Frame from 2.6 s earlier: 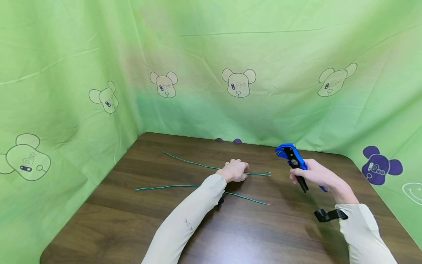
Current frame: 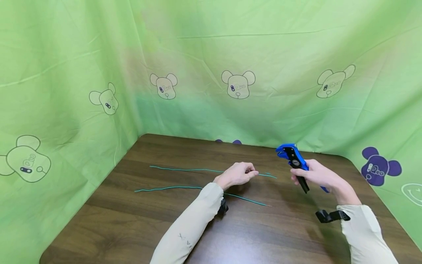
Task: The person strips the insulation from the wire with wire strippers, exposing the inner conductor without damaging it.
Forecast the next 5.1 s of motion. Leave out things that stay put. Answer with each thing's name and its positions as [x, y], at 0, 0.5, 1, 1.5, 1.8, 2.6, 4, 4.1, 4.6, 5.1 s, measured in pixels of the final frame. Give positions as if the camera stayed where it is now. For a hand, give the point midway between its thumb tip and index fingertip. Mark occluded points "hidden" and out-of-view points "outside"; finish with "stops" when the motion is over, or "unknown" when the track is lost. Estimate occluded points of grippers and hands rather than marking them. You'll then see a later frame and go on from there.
left hand: [268, 174] [269, 174] [268, 174] [267, 174] [267, 174] [266, 170] [259, 162] [259, 162] [258, 159] [258, 158]
right hand: [303, 172] [304, 171] [303, 172] [300, 171] [300, 170] [298, 170] [295, 173] stops

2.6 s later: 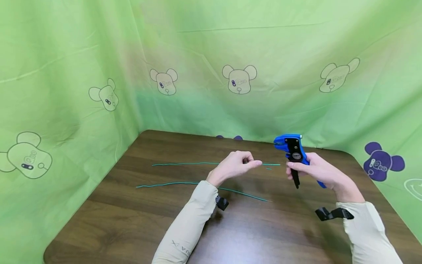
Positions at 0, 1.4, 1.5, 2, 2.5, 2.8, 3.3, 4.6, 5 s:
blue and black wire stripper: [296, 155] [293, 156] [293, 156] [293, 156] [291, 156] [290, 157] [286, 157] stops
left hand: [267, 166] [260, 157] [261, 157] [259, 155] stops
right hand: [300, 166] [297, 169] [297, 169] [296, 169] [294, 169] [293, 169] [289, 170] [283, 171] [284, 171]

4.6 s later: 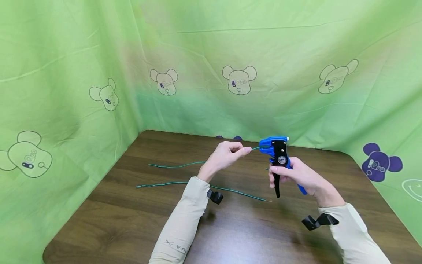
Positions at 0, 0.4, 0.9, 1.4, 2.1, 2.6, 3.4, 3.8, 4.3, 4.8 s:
blue and black wire stripper: [282, 158] [282, 158] [283, 158] [283, 158] [283, 158] [282, 156] [284, 155] [285, 154] [291, 152] [296, 150]
right hand: [282, 171] [283, 171] [283, 170] [283, 170] [285, 173] [282, 172] [288, 172] [289, 173] [294, 170] [298, 168]

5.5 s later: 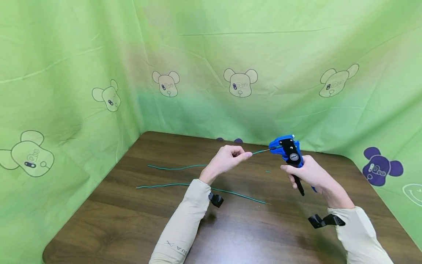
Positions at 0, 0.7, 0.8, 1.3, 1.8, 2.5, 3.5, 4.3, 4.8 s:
blue and black wire stripper: [294, 156] [293, 157] [293, 158] [294, 156] [294, 155] [292, 160] [292, 167] [295, 171] [296, 172]
green insulated wire: [207, 165] [208, 166] [208, 166] [209, 166] [210, 167] [208, 171] [209, 175] [210, 177] [207, 179]
left hand: [258, 159] [260, 161] [260, 162] [261, 164] [261, 165] [261, 171] [262, 178] [260, 182] [258, 185]
right hand: [297, 172] [295, 171] [295, 170] [296, 166] [299, 164] [302, 169] [302, 172] [306, 175] [308, 177]

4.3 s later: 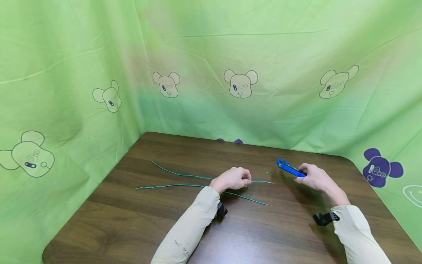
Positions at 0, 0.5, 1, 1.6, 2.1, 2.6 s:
blue and black wire stripper: [295, 172] [296, 173] [297, 175] [301, 176] [307, 178] hidden
right hand: [307, 176] [308, 178] [311, 180] [316, 179] [322, 180] unknown

